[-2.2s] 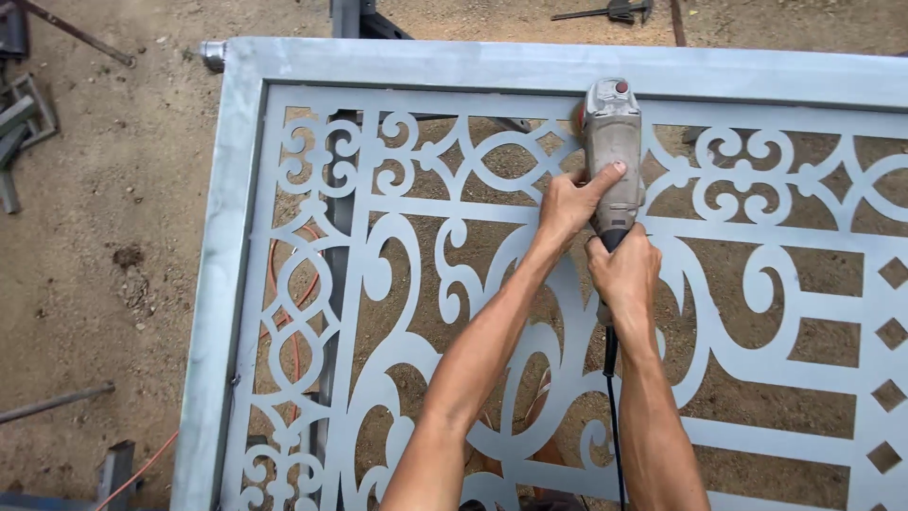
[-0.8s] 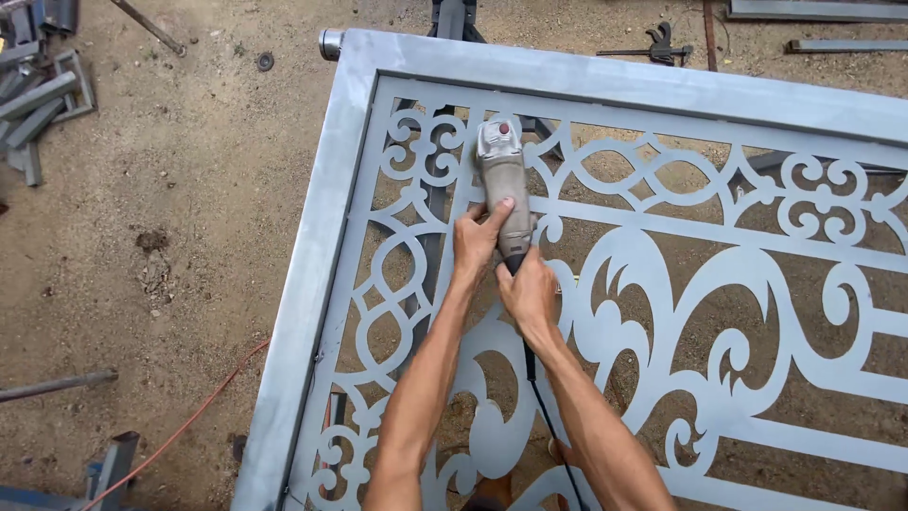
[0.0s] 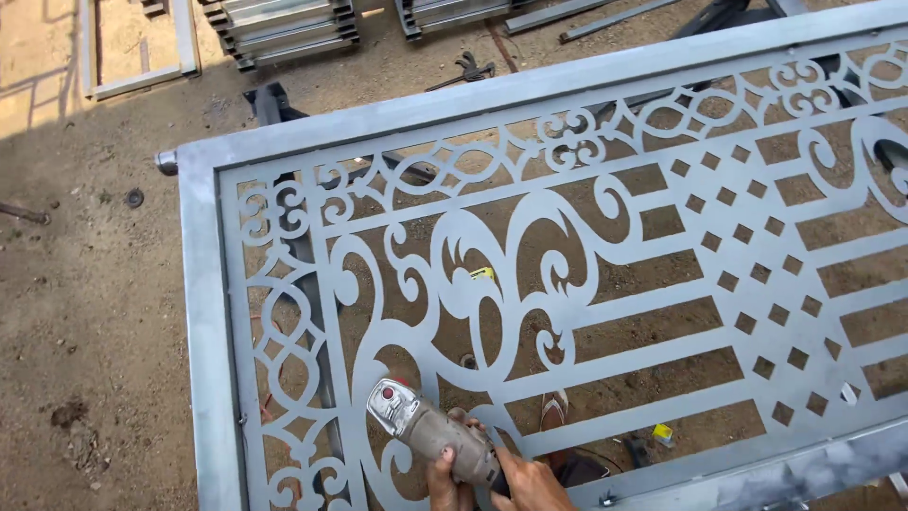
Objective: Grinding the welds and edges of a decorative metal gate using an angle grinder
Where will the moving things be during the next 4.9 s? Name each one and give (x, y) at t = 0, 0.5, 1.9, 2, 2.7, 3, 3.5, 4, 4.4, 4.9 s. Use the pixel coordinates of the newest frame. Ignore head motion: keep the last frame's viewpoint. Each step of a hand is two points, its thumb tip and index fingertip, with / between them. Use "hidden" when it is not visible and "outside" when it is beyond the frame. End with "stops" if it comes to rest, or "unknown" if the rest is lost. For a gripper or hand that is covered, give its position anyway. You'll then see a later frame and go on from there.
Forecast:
gray angle grinder with red wire brush: (433, 433) (571, 438) outside outside outside outside outside outside outside outside
left hand: (451, 446)/(453, 418) (623, 478)/(603, 425) outside outside outside outside/(893, 508) outside outside outside outside
right hand: (495, 489)/(492, 442) outside/(615, 468) outside outside outside outside outside outside outside outside

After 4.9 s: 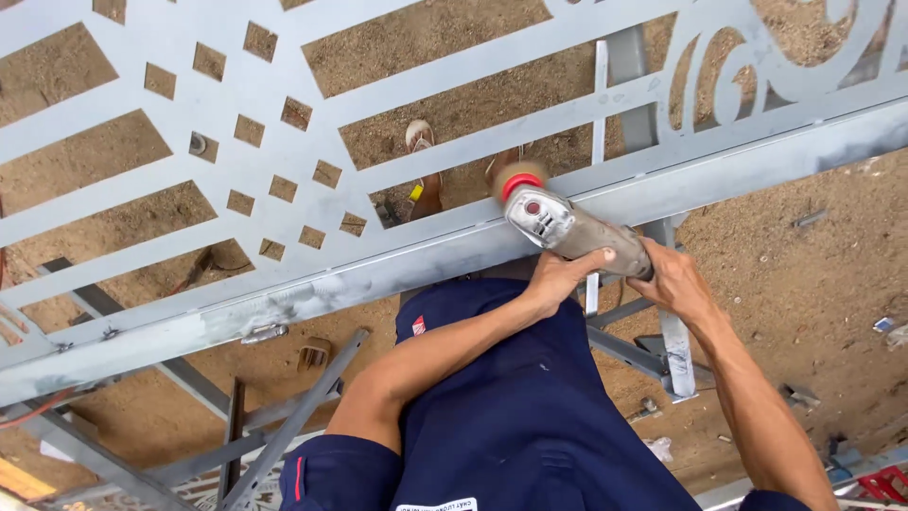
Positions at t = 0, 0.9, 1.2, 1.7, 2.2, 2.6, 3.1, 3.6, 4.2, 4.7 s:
gray angle grinder with red wire brush: (575, 234) (725, 191) (665, 182) (665, 204) (663, 175) (572, 188) (634, 173) (496, 213) (513, 200) (441, 219)
left hand: (586, 247)/(557, 234) (800, 213)/(750, 204) (746, 199)/(695, 196) (733, 232)/(680, 217) (713, 210)/(669, 187) (641, 207)/(598, 199) (674, 213)/(636, 189) (550, 242)/(521, 223) (546, 241)/(523, 222) (487, 241)/(471, 226)
right hand: (604, 274)/(610, 241) (736, 263)/(752, 239) (689, 251)/(701, 229) (663, 278)/(678, 260) (653, 254)/(671, 238) (603, 257)/(616, 232) (611, 254)/(632, 239) (526, 283)/(540, 257) (531, 273)/(551, 260) (483, 281)/(501, 266)

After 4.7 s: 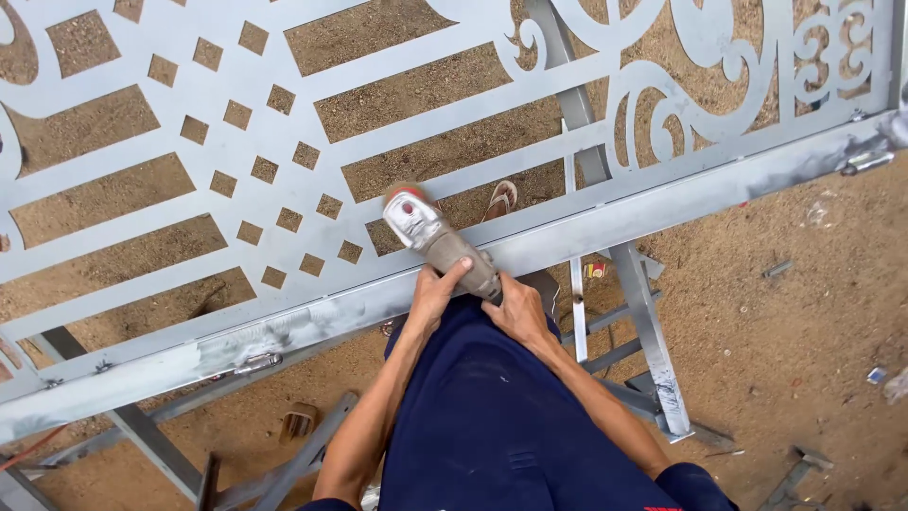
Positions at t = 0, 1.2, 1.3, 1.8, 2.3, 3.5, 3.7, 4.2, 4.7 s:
gray angle grinder with red wire brush: (440, 244) (493, 168) (531, 161) (469, 173) (613, 126) (688, 186) (655, 159) (723, 193) (647, 173)
left hand: (483, 255)/(467, 250) (509, 185)/(487, 180) (540, 182)/(522, 179) (508, 183)/(485, 189) (643, 142)/(611, 145) (729, 209)/(685, 201) (692, 186)/(649, 184) (763, 213)/(714, 207) (684, 195)/(641, 193)
right hand: (480, 303)/(496, 289) (509, 244)/(523, 227) (532, 237)/(547, 230) (508, 242)/(520, 225) (605, 210)/(620, 200) (652, 252)/(666, 251) (638, 234)/(650, 229) (671, 260)/(681, 259) (635, 247)/(647, 238)

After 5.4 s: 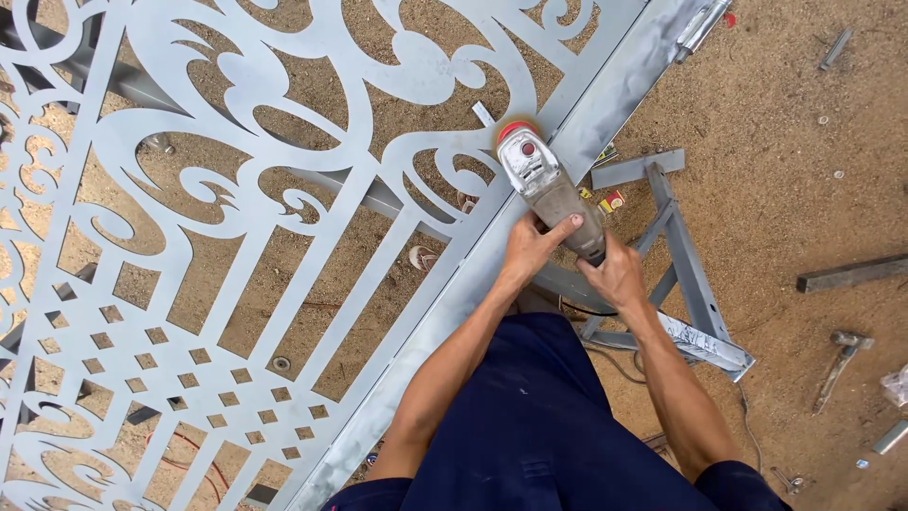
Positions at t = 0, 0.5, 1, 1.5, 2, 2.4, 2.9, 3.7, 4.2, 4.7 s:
gray angle grinder with red wire brush: (552, 196) (529, 234) (587, 145) (492, 227) (559, 157) (548, 114) (498, 89) (547, 149) (476, 136) (468, 120)
left hand: (580, 218)/(556, 215) (569, 234)/(541, 235) (636, 166)/(589, 161) (521, 242)/(495, 239) (577, 183)/(549, 184) (569, 139)/(541, 152) (525, 114)/(503, 122) (562, 160)/(536, 170) (498, 153)/(481, 164) (480, 140)/(464, 142)
right hand: (581, 261)/(594, 245) (579, 277)/(584, 248) (613, 220)/(629, 202) (527, 289)/(541, 264) (558, 243)/(571, 233) (557, 202)/(568, 193) (517, 186)/(530, 174) (547, 238)/(564, 234) (509, 215)/(524, 205) (489, 206)/(501, 192)

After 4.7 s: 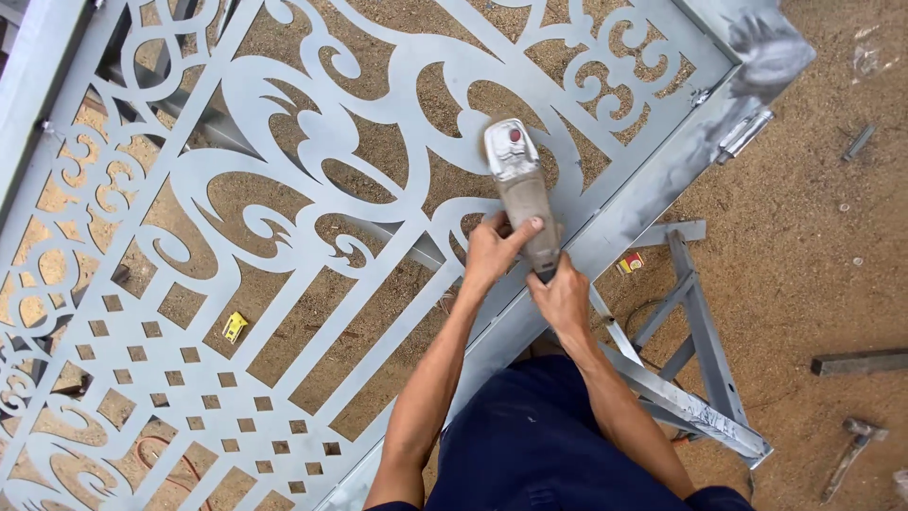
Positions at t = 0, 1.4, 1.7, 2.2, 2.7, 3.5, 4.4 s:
gray angle grinder with red wire brush: (522, 196) (460, 109) (502, 121) (481, 149) (574, 170) (628, 173) (626, 115)
left hand: (536, 219)/(516, 215) (478, 129)/(464, 141) (515, 136)/(496, 148) (499, 170)/(482, 183) (589, 183)/(559, 192) (642, 198)/(607, 195) (644, 143)/(609, 151)
right hand: (531, 274)/(543, 261) (494, 192)/(504, 180) (522, 203)/(532, 193) (502, 231)/(513, 219) (566, 248)/(577, 244) (587, 250)/(600, 252) (604, 204)/(615, 204)

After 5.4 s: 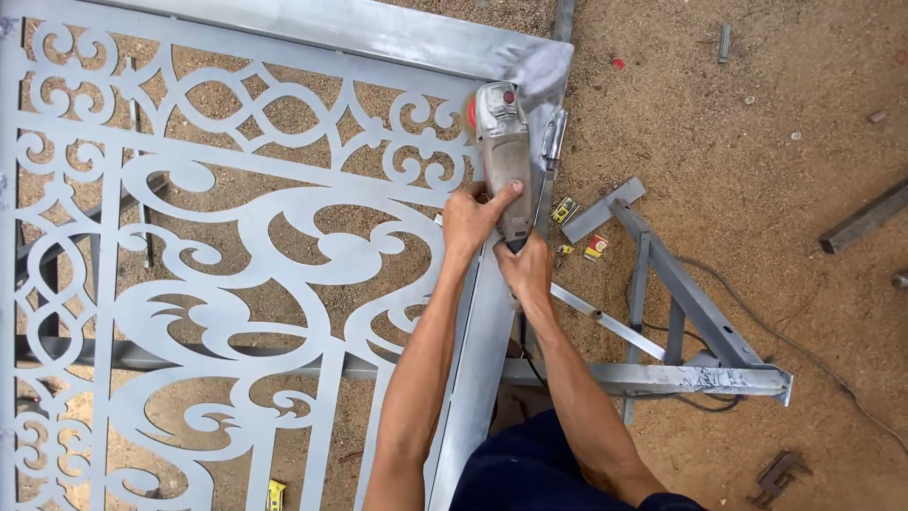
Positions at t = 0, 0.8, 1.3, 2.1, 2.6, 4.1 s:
gray angle grinder with red wire brush: (505, 160) (487, 177) (468, 190) (338, 114) (399, 168) (298, 305)
left hand: (516, 185)/(491, 192) (498, 197)/(479, 207) (480, 208)/(460, 214) (356, 119)/(355, 144) (408, 180)/(401, 190) (308, 306)/(318, 307)
right hand: (500, 248)/(514, 245) (499, 259)/(510, 255) (475, 270)/(487, 266) (386, 188)/(396, 178) (429, 244)/(443, 234) (378, 334)/(376, 317)

